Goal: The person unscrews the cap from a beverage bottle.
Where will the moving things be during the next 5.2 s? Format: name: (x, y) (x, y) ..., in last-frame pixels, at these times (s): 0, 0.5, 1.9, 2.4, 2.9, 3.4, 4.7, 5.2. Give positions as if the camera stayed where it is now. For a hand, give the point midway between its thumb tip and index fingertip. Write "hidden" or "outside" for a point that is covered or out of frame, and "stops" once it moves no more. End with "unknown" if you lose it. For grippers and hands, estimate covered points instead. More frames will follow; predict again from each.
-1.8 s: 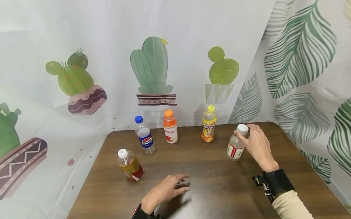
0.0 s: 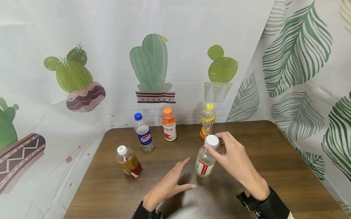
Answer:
clear bottle with red and white label: (206, 161) (196, 168) (195, 172) stops
white bottle cap: (212, 141) (204, 148) (209, 153) (207, 155) (210, 155) stops
left hand: (190, 171) (192, 170) (194, 176) (195, 181) stops
right hand: (208, 143) (198, 149) (207, 155) (203, 157) (207, 154) (205, 154) (205, 157) (204, 159)

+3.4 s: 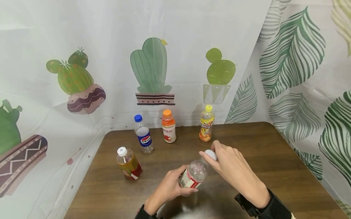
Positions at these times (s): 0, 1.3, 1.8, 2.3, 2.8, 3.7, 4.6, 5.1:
right hand: (204, 154) (204, 157) (203, 158) (201, 159) (201, 155) (205, 160) (204, 154) (208, 162)

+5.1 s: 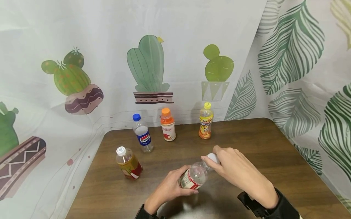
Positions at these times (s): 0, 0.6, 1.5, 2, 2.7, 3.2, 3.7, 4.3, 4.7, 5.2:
clear bottle with red and white label: (195, 175) (194, 173) (191, 170) (192, 168) (190, 165) (192, 162) (193, 162) (214, 145) (226, 142) (231, 142)
white bottle cap: (213, 158) (212, 154) (229, 171) (231, 174) (233, 171) stops
left hand: (194, 180) (193, 179) (191, 176) (190, 175) (189, 172) (192, 170) (193, 169) (188, 167) (186, 166) (185, 166)
right hand: (207, 160) (204, 155) (225, 172) (227, 174) (223, 161) (193, 156) (190, 160) (214, 141) (227, 137) (230, 138)

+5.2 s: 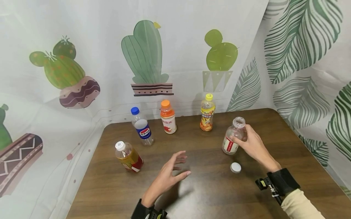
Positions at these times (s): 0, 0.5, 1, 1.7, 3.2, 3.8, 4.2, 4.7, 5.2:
yellow-labeled bottle with yellow cap: (207, 113) (207, 113) (207, 113) (206, 112) (200, 112) (193, 139) (186, 158) (185, 163) (187, 164)
left hand: (185, 161) (185, 161) (184, 160) (181, 161) (178, 157) (181, 154) (185, 157) (185, 161) (187, 165)
right hand: (233, 132) (233, 133) (239, 120) (208, 106) (198, 101) (188, 129) (180, 148) (181, 149) (188, 146)

